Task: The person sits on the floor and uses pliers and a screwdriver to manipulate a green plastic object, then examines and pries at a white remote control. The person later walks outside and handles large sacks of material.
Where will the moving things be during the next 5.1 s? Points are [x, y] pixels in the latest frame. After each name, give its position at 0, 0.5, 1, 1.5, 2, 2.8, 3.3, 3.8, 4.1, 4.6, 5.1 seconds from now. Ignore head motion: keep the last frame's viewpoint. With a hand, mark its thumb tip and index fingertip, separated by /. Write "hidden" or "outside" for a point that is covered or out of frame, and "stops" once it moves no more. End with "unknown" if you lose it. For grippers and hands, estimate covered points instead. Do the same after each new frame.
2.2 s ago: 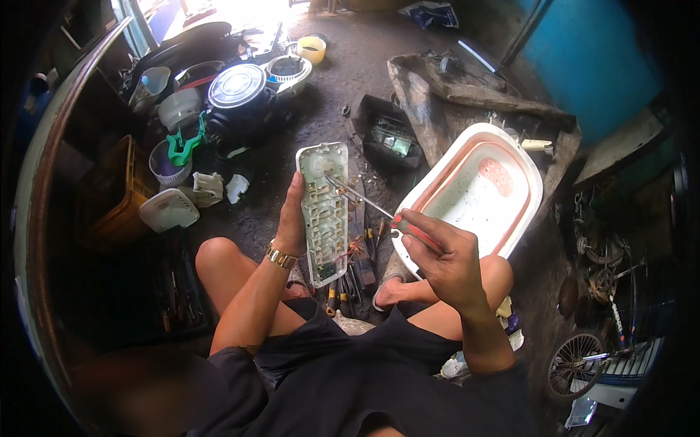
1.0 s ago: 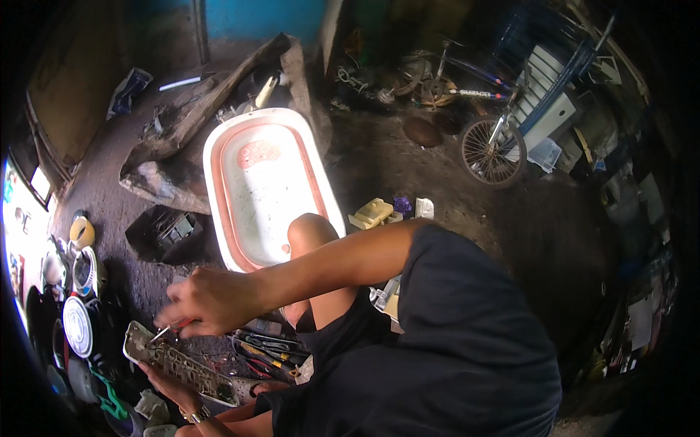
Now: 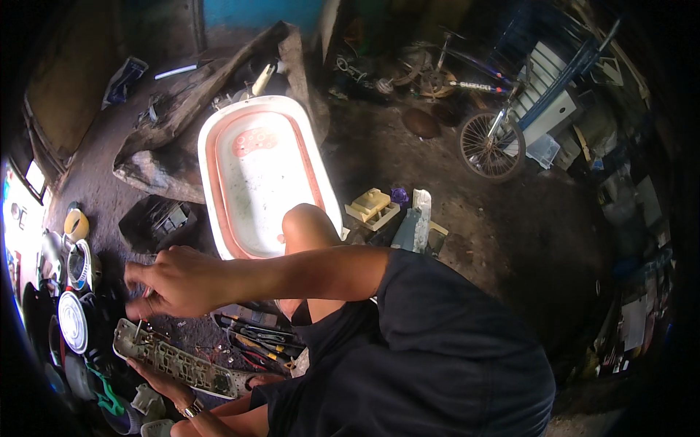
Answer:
white power strip casing: [178, 363] [178, 364] [177, 359] [176, 353] [171, 356] [124, 337] [106, 342] [108, 337] [111, 337] [122, 324] [89, 324]
red-handled screwdriver: [147, 297] [141, 312] [157, 305] [189, 272] [184, 312] [185, 307] [200, 348] [200, 345] [200, 345] [193, 339] [127, 300]
small green circuit board: [222, 383] [224, 386] [222, 384] [219, 379] [217, 379] [164, 345] [156, 364] [157, 360] [159, 363] [169, 354] [127, 342]
left hand: [130, 361]/[128, 342] [138, 370]/[131, 356] [139, 354]/[155, 331] [141, 347]/[154, 323] [132, 354]/[146, 328] [132, 347]/[142, 317] [118, 375]/[128, 330] [120, 369]/[129, 328] [124, 366]/[134, 329] [132, 352]/[147, 323] [94, 343]/[105, 315]
right hand: [145, 315]/[132, 285] [144, 307]/[134, 289] [162, 298]/[147, 275] [174, 292]/[178, 277] [175, 318]/[176, 304] [182, 321]/[172, 296] [216, 349]/[188, 341] [212, 346]/[188, 339] [210, 347]/[191, 338] [213, 338]/[183, 335] [128, 284]/[115, 266]

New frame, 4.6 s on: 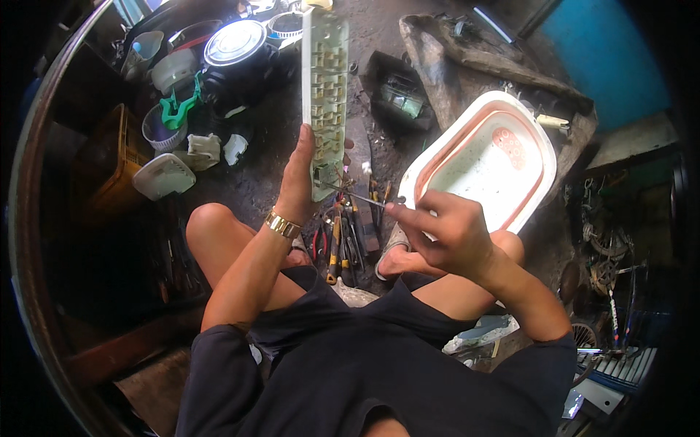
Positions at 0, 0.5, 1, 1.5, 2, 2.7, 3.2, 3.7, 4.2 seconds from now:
white power strip casing: [326, 103] [289, 59] outside hidden hidden hidden hidden hidden hidden
red-handled screwdriver: [394, 209] [391, 109] outside hidden hidden hidden hidden hidden hidden
small green circuit board: [326, 175] [305, 117] outside hidden hidden hidden hidden hidden hidden
left hand: [302, 128]/[342, 132] [270, 72]/[314, 77] outside unknown
right hand: [407, 230]/[395, 196] [416, 107]/[418, 80] outside unknown

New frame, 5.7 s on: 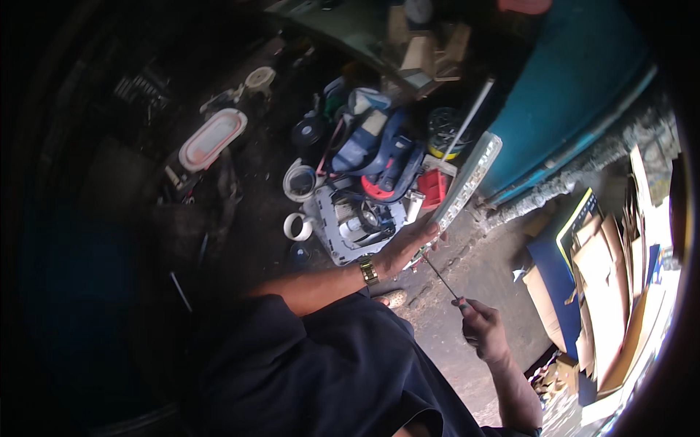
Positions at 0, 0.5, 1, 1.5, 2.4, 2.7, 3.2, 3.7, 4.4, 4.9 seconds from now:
white power strip casing: [459, 194] [296, 178] [239, 173] [217, 167] [155, 160] [152, 155] [175, 109] [225, 63] [251, 62] [247, 76]
red-handled screwdriver: [458, 299] [317, 230] [233, 206] [224, 188] [165, 158] [156, 173] [171, 131] [203, 86] [239, 59] [259, 92]
small green circuit board: hidden [285, 230] [226, 213] [213, 203] [154, 180] [150, 172] hidden hidden [243, 55] [260, 91]
left hand: [431, 225]/[444, 217] [271, 200]/[299, 198] [215, 187]/[238, 186] [198, 181]/[220, 178] [143, 170]/[155, 157] [142, 166]/[153, 154] [168, 118]/[183, 114] [209, 67]/[219, 70] [235, 50]/[240, 57] [238, 67]/[244, 76]
right hand: [467, 308]/[461, 300] [337, 231]/[339, 211] [241, 210]/[250, 191] [229, 186]/[237, 167] [166, 164]/[166, 149] [154, 176]/[153, 167] [179, 129]/[180, 126] [204, 91]/[208, 73] [242, 52]/[245, 58] [258, 86]/[263, 96]

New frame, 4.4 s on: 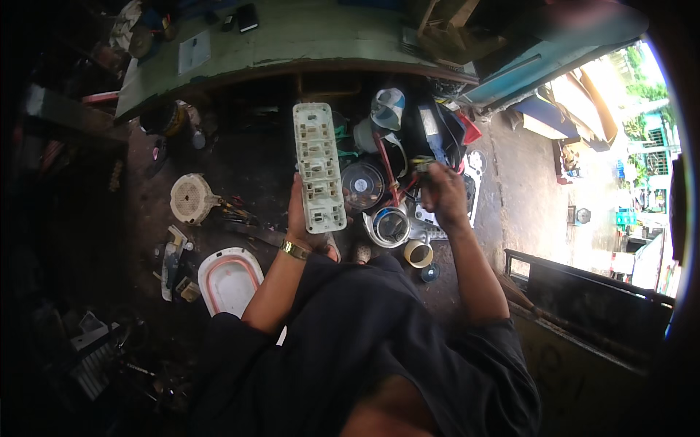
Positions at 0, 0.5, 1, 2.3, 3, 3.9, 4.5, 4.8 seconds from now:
white power strip casing: [319, 167] [289, 195] [317, 243] [386, 181] [387, 207] stops
red-handled screwdriver: [419, 181] [446, 193] [440, 267] [422, 233] [372, 221] [403, 191] [371, 255] hidden
small green circuit board: [422, 168] [441, 191] [434, 263] hidden hidden hidden hidden hidden
left hand: [296, 174]/[337, 175] [275, 194]/[302, 196] [310, 236]/[321, 238] [351, 233]/[343, 226] [237, 288]/[237, 288] [274, 297]/[274, 298] [317, 298]/[311, 296] [271, 317]/[267, 319]
right hand: [428, 167]/[417, 171] [450, 187]/[445, 192] [438, 258]/[434, 266] [409, 231]/[413, 237] [371, 223]/[374, 225] [394, 198]/[397, 196] [373, 261]/[372, 253] [359, 231]/[353, 220]

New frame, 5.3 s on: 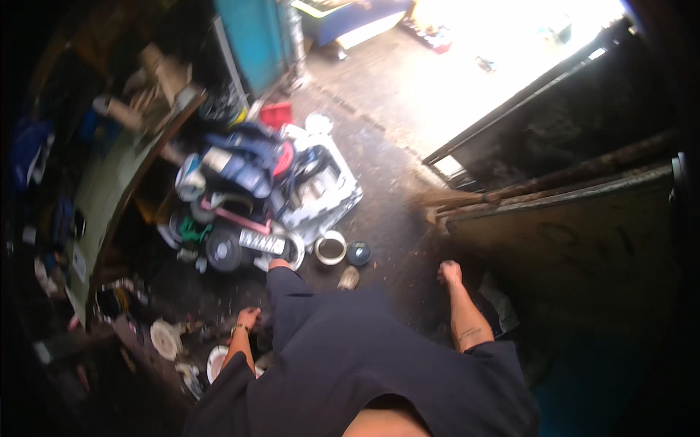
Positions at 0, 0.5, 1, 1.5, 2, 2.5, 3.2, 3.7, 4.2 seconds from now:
left hand: [259, 308]/[259, 310] [294, 191]/[293, 197] [422, 58]/[419, 62] [422, 71]/[418, 74] [460, 36]/[456, 37] [474, 31]/[471, 33] [468, 27]/[465, 29] [456, 15]/[455, 17] [458, 13]/[459, 16]
right hand: [441, 265]/[441, 263] [417, 158]/[415, 157] [461, 91]/[459, 94] [477, 91]/[475, 94] [507, 98]/[504, 99] [513, 73]/[511, 76] [502, 43]/[501, 44] [493, 22]/[492, 22] [481, 5]/[480, 6]

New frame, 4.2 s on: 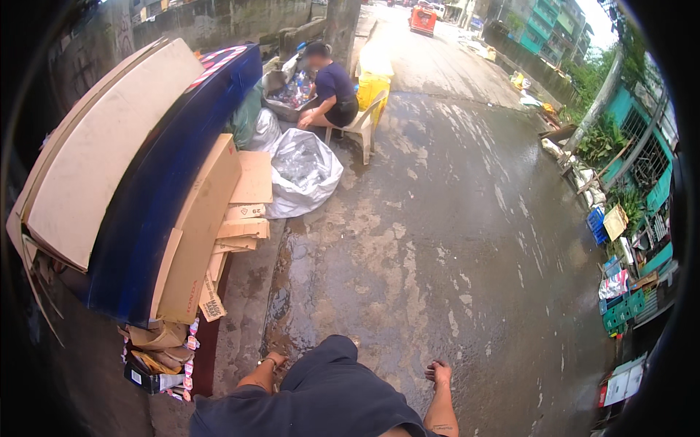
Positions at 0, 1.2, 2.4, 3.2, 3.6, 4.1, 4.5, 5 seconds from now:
left hand: [288, 357]/[284, 363] [350, 190]/[348, 198] [343, 136]/[342, 142] [383, 132]/[383, 138] [399, 127]/[399, 134] [422, 131]/[423, 136] [392, 102]/[392, 106] [385, 82]/[384, 85]
right hand: [434, 362]/[434, 359] [436, 175]/[435, 177] [415, 117]/[415, 120] [401, 99]/[401, 102] [401, 95]/[400, 98] [412, 91]/[411, 94] [416, 82]/[414, 84] [441, 99]/[442, 102]

